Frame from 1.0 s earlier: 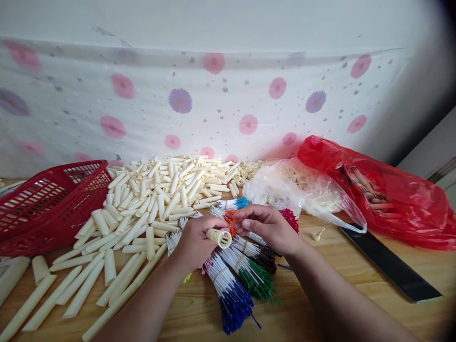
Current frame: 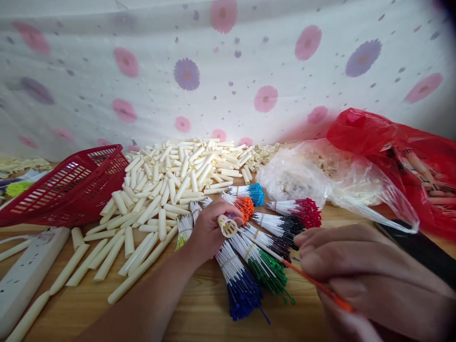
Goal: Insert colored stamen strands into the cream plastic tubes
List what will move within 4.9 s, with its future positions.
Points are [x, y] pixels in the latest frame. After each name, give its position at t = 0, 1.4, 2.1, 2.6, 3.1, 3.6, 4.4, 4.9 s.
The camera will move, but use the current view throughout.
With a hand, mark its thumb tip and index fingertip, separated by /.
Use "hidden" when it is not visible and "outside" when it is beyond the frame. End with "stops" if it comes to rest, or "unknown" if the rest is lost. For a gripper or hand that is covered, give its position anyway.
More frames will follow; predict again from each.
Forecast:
cream slotted plastic tube: [227, 226] [232, 225] [230, 221] [239, 216] [239, 213] [231, 202] [251, 224] [258, 209]
orange-tipped stamen strand: hidden [265, 248] [256, 231] [243, 216] [243, 214] hidden hidden hidden
left hand: [245, 219]/[243, 219] [245, 221]/[246, 216] [238, 219]/[238, 207] [234, 221]/[237, 202] [236, 218]/[234, 201] [228, 206]/[226, 197] [238, 218]/[249, 207] [252, 210]/[256, 193]

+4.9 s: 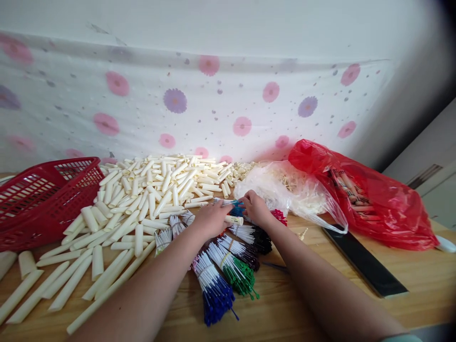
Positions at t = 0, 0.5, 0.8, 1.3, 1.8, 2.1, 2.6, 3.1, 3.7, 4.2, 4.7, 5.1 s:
cream slotted plastic tube: [234, 220] [220, 224] [204, 220] [204, 232] [210, 241] [216, 239] [222, 228] [221, 223] [207, 218] [217, 224] [220, 227] [221, 226]
light blue-tipped stamen strand: hidden [231, 221] [226, 223] [226, 228] [232, 247] [225, 237] [224, 227] [223, 223] hidden hidden hidden hidden
left hand: [230, 222]/[234, 206] [227, 228]/[227, 232] [226, 227]/[223, 241] [226, 231]/[227, 236] [225, 230]/[224, 237] [227, 234]/[226, 232] [218, 231]/[220, 218] [217, 225]/[216, 215] [219, 223]/[218, 227] [229, 232]/[228, 237] stops
right hand: [243, 198]/[242, 200] [234, 220]/[237, 224] [235, 220]/[229, 216] [239, 221]/[239, 223] [247, 259]/[242, 258] [232, 243]/[227, 242] [236, 227]/[233, 230] [232, 224]/[230, 226] [228, 292]/[229, 297] [227, 313]/[225, 290] [221, 294]/[225, 298] [222, 286]/[225, 291]

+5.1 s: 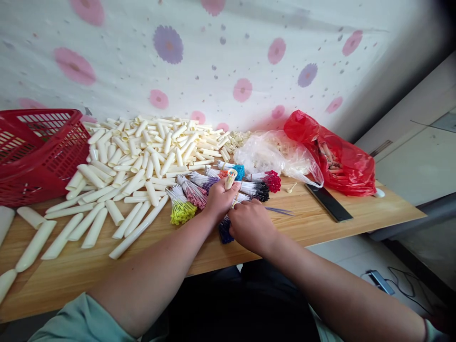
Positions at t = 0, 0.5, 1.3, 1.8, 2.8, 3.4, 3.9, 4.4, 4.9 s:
cream slotted plastic tube: [230, 179] [232, 179] [217, 171] [217, 176] [225, 183] [225, 181] [227, 173] [227, 173] [222, 163]
dark blue-tipped stamen strand: hidden [249, 203] [236, 186] [234, 192] [255, 171] [238, 171] [229, 173] hidden hidden
left hand: [240, 184]/[237, 189] [242, 184]/[238, 190] [239, 178]/[237, 186] [237, 182]/[236, 189] [232, 180]/[232, 182] [230, 178]/[228, 180] [227, 175]/[229, 170] [228, 174]/[229, 172] [220, 166]/[222, 176]
right hand: [234, 220]/[236, 224] [260, 205]/[260, 211] [246, 172]/[242, 167] [239, 174]/[238, 173] [260, 177]/[257, 176] [244, 172]/[239, 168] [243, 168]/[241, 170] [241, 169]/[240, 170] [288, 182]/[285, 182]

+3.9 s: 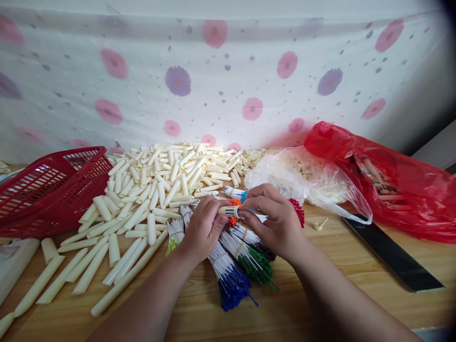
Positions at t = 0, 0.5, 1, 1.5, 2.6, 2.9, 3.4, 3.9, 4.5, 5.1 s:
cream slotted plastic tube: [228, 211] [229, 210] [223, 197] [228, 203] [231, 224] [232, 225] [238, 226] [239, 225] [236, 228] [236, 223]
metal tweezers: [303, 259] [303, 259] [303, 259] [303, 256] [288, 218] [294, 221] [293, 223] [304, 237] [298, 240] [292, 239]
left hand: [227, 215]/[231, 206] [228, 214]/[233, 208] [219, 203]/[224, 212] [223, 210]/[229, 218] [224, 222]/[236, 245] [225, 223]/[237, 247] [232, 226]/[239, 244] [235, 227]/[239, 236] [232, 231]/[245, 237] [237, 227]/[241, 230]
right hand: [244, 211]/[241, 214] [241, 210]/[239, 214] [314, 223]/[310, 222] [308, 255]/[304, 257] [266, 224]/[272, 220] [271, 228]/[280, 224] [271, 228]/[277, 226] [272, 237]/[280, 232] [271, 238]/[275, 234] [271, 237]/[273, 234]

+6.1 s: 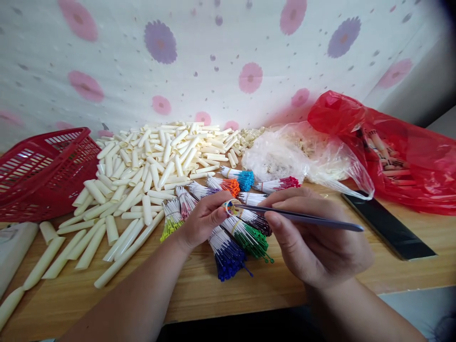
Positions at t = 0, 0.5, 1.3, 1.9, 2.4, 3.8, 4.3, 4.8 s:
cream slotted plastic tube: [232, 207] [234, 207] [227, 200] [241, 217] [219, 194] [210, 191] stops
green-tipped stamen strand: hidden hidden hidden hidden [247, 227] [226, 204] [235, 191] [236, 191]
metal tweezers: [297, 217] [294, 215] [291, 248] [286, 244] [283, 240] stops
left hand: [229, 209]/[232, 219] [229, 209]/[231, 219] [242, 212]/[235, 217] [242, 216]/[233, 220] [239, 209]/[237, 213] [231, 195]/[229, 205] [231, 193]/[229, 205] [234, 198]/[232, 207]
right hand: [264, 217]/[269, 213] [260, 217]/[263, 213] [289, 248]/[280, 240] [254, 231]/[256, 234] [273, 213]/[272, 223] [229, 185]/[234, 189] [244, 175]/[247, 181] [243, 176]/[246, 183]

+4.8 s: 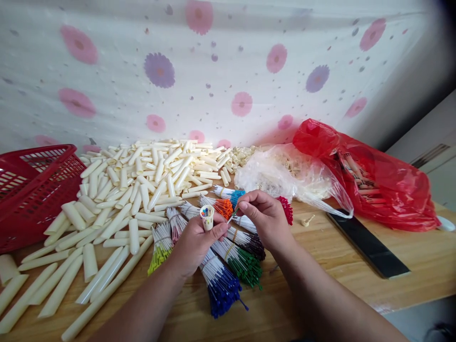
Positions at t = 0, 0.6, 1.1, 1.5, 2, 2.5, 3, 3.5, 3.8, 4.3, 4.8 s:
cream slotted plastic tube: [207, 218] [205, 219] [197, 209] [213, 211] [212, 212] [211, 212] [210, 213] [216, 214] [219, 220] [219, 230] [219, 234]
green-tipped stamen strand: [232, 217] [219, 241] [249, 203] [285, 204] [272, 202] [261, 203] [272, 209] [267, 218] [265, 229] [252, 242] [249, 247]
left hand: [230, 223]/[227, 232] [229, 224]/[228, 233] [217, 213]/[216, 218] [220, 217]/[221, 216] [219, 218]/[219, 219] [219, 217]/[219, 218] [219, 217]/[218, 218] [222, 217]/[220, 218] [226, 222]/[224, 223] [230, 227]/[228, 230] [233, 233]/[230, 233]
right hand: [239, 203]/[241, 209] [229, 213]/[233, 217] [273, 185]/[272, 191] [318, 202]/[319, 198] [298, 204]/[299, 200] [288, 205]/[287, 202] [302, 214]/[300, 211] [295, 230]/[295, 225] [290, 245]/[286, 239] [264, 252]/[261, 256] [256, 255]/[255, 270]

